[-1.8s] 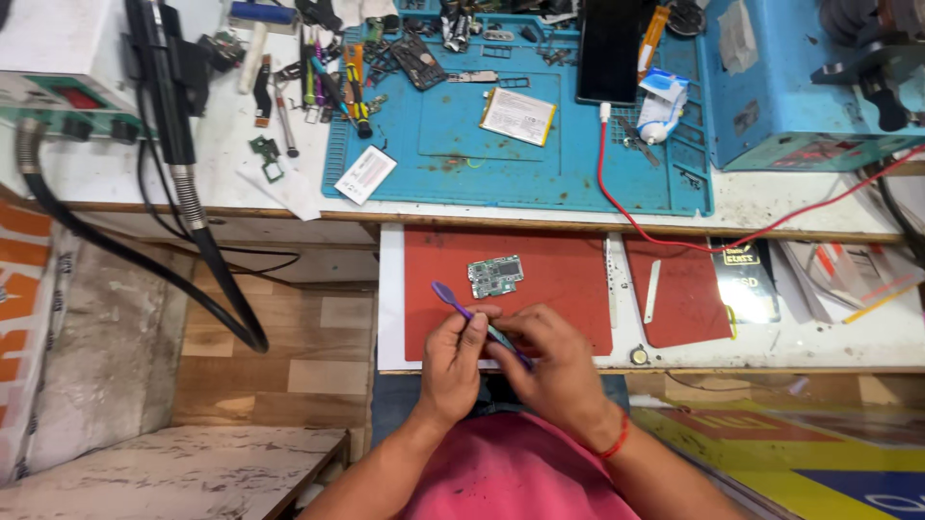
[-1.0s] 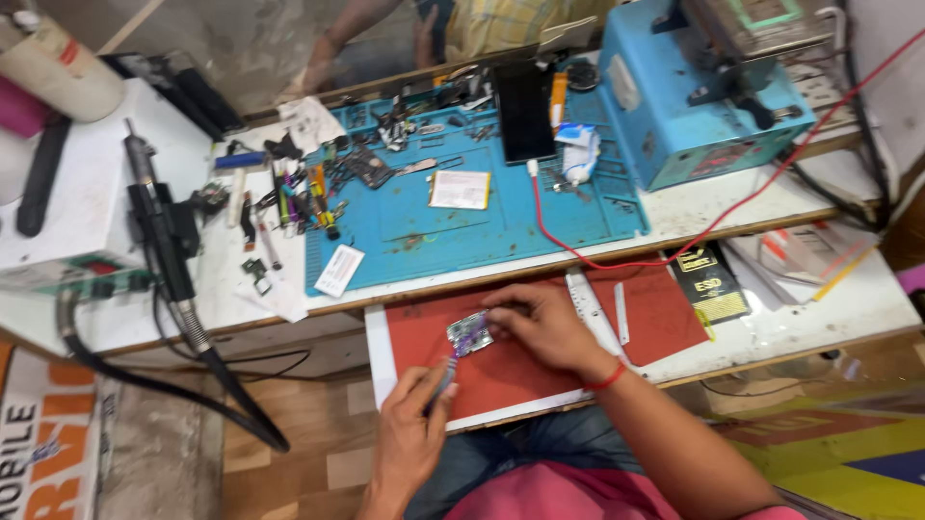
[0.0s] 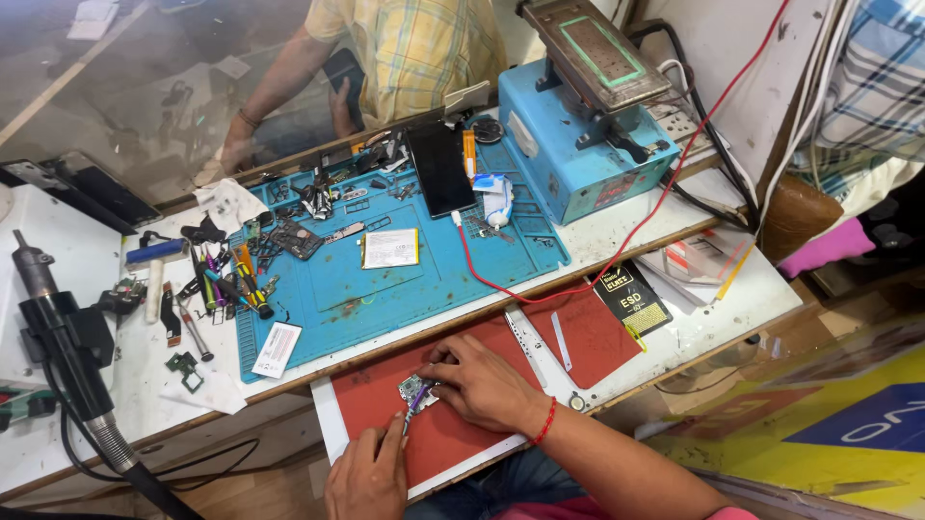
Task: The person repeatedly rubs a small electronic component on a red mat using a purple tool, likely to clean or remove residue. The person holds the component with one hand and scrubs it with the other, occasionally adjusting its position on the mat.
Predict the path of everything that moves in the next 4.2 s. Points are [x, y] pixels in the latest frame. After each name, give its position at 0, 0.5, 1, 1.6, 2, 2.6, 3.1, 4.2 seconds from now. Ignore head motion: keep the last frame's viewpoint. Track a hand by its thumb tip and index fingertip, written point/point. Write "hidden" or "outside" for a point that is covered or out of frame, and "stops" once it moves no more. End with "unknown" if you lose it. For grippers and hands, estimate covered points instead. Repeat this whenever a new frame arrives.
purple and teal toothbrush: [410, 413] [409, 421] [409, 422] [409, 416] [401, 415] [406, 404] [404, 411] [388, 409]
small green circuit board: [419, 391] [421, 389] [422, 387] [420, 387] [422, 389] [426, 374] stops
right hand: [433, 393]/[423, 374] [438, 396]/[427, 374] [439, 396]/[430, 374] [437, 398]/[424, 371] [437, 414]/[417, 358] [443, 359]/[435, 346] [438, 382]/[425, 350] [436, 387]/[420, 351]

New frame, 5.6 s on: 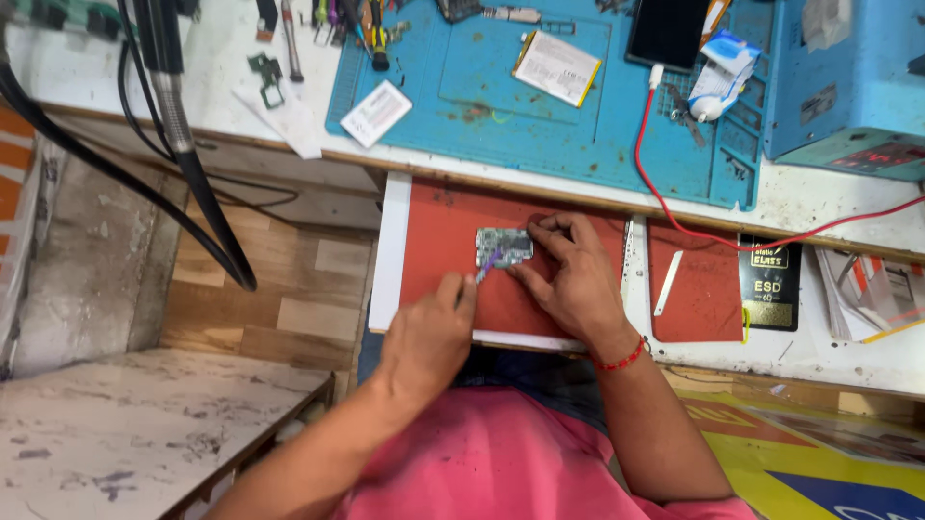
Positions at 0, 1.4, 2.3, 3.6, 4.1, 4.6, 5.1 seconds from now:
purple and teal toothbrush: [480, 276] [489, 280] [536, 249] [541, 236] [532, 246] [523, 254] [516, 259]
left hand: [461, 308]/[466, 279] [482, 315]/[481, 299] [503, 279]/[491, 235] [487, 279]/[465, 232] [491, 282]/[467, 239] [495, 279]/[478, 237] [494, 276]/[475, 230]
right hand: [515, 270]/[531, 225] [516, 278]/[531, 234] [568, 303]/[535, 249] [567, 295]/[540, 241] [558, 303]/[526, 250] [549, 303]/[525, 253] [547, 303]/[518, 249]

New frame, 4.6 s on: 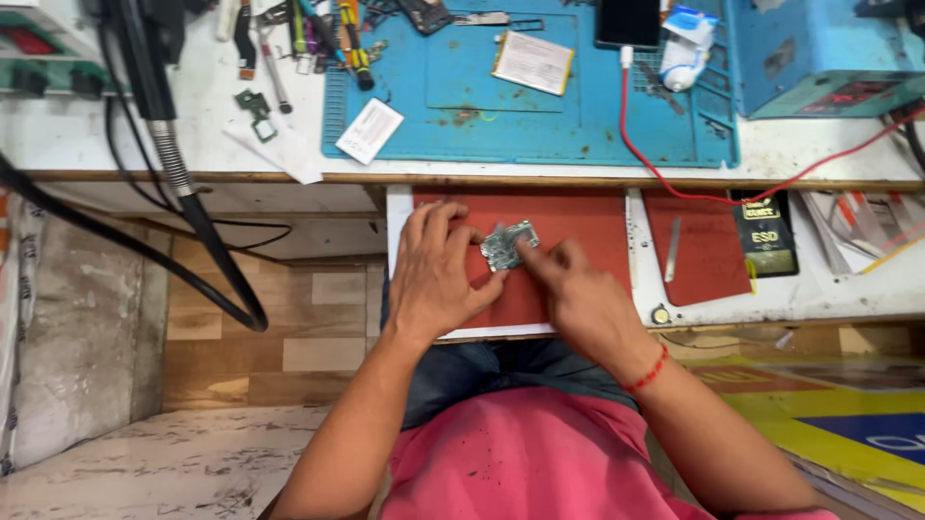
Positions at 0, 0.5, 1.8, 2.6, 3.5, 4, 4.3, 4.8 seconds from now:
purple and teal toothbrush: [520, 247] [514, 253] [520, 245] [508, 264] [509, 252] [521, 229] [518, 227] [528, 229]

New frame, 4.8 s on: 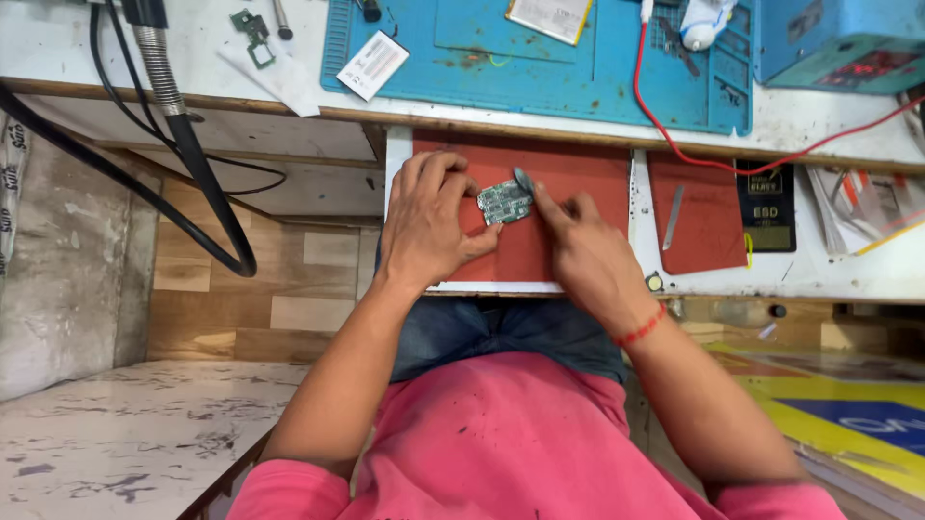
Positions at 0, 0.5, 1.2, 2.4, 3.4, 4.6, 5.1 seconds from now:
purple and teal toothbrush: [532, 189] [516, 199] [510, 222] [501, 230] [499, 222] [506, 215] [487, 216]
right hand: [559, 250]/[528, 198] [549, 251]/[517, 212] [546, 258]/[513, 216] [548, 260]/[510, 214] [546, 253]/[509, 209] [544, 258]/[512, 210] [532, 257]/[495, 209]

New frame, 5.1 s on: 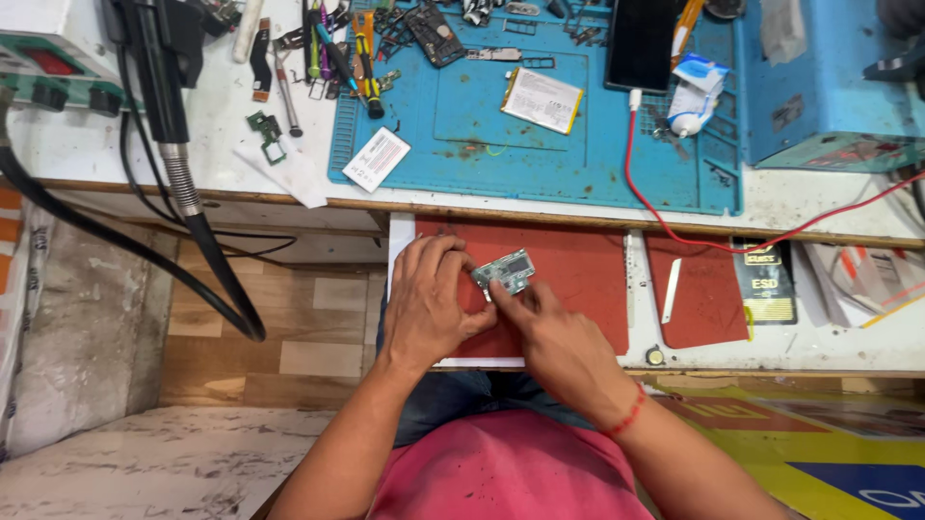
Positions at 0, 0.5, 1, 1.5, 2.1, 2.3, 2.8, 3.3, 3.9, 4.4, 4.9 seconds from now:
purple and teal toothbrush: [491, 286] [513, 288] [519, 270] [522, 263] [525, 296] [523, 280] [509, 286] [503, 294] [529, 275] [509, 257] [500, 280]
right hand: [536, 328]/[499, 279] [549, 329]/[519, 283] [547, 318]/[519, 272] [547, 308]/[526, 270] [561, 319]/[529, 275] [554, 318]/[525, 279] [555, 329]/[519, 279] [550, 340]/[506, 291] [551, 314]/[530, 265] [541, 317]/[509, 267] [539, 317]/[503, 273]

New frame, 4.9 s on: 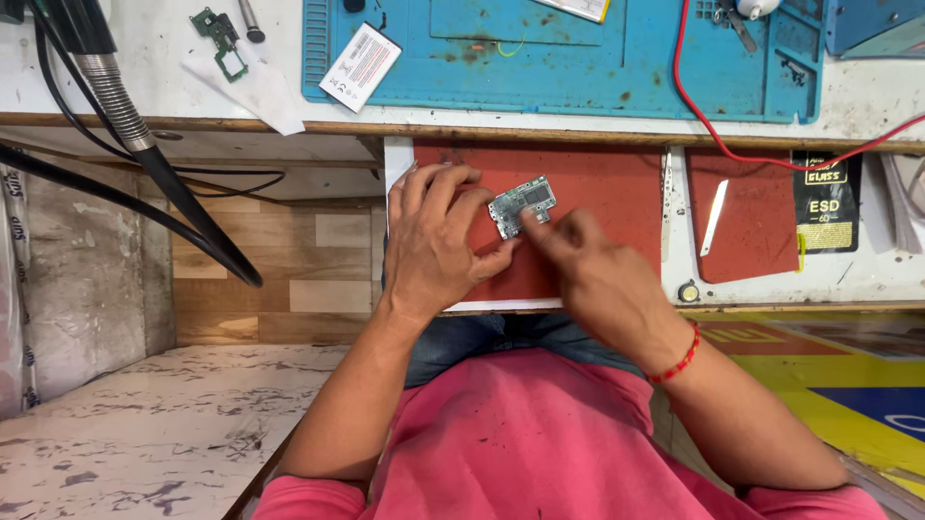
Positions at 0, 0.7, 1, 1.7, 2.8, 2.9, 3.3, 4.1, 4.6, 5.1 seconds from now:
purple and teal toothbrush: [525, 215] [501, 229] [533, 222] [527, 224] [537, 206] [541, 192] [523, 232] [502, 234] [504, 228] [512, 219]
left hand: [505, 245]/[485, 195] [502, 243]/[486, 190] [506, 245]/[484, 197] [519, 231]/[504, 183] [513, 235]/[494, 195] [512, 238]/[494, 193] [508, 248]/[482, 194] [505, 247]/[488, 200] stops
right hand: [570, 257]/[528, 208] [553, 263]/[511, 213] [578, 262]/[535, 206] [581, 256]/[537, 202] [580, 253]/[545, 195] [577, 257]/[542, 200] [566, 278]/[525, 219] [558, 278]/[519, 227] [552, 278]/[515, 224] [552, 275]/[517, 219]

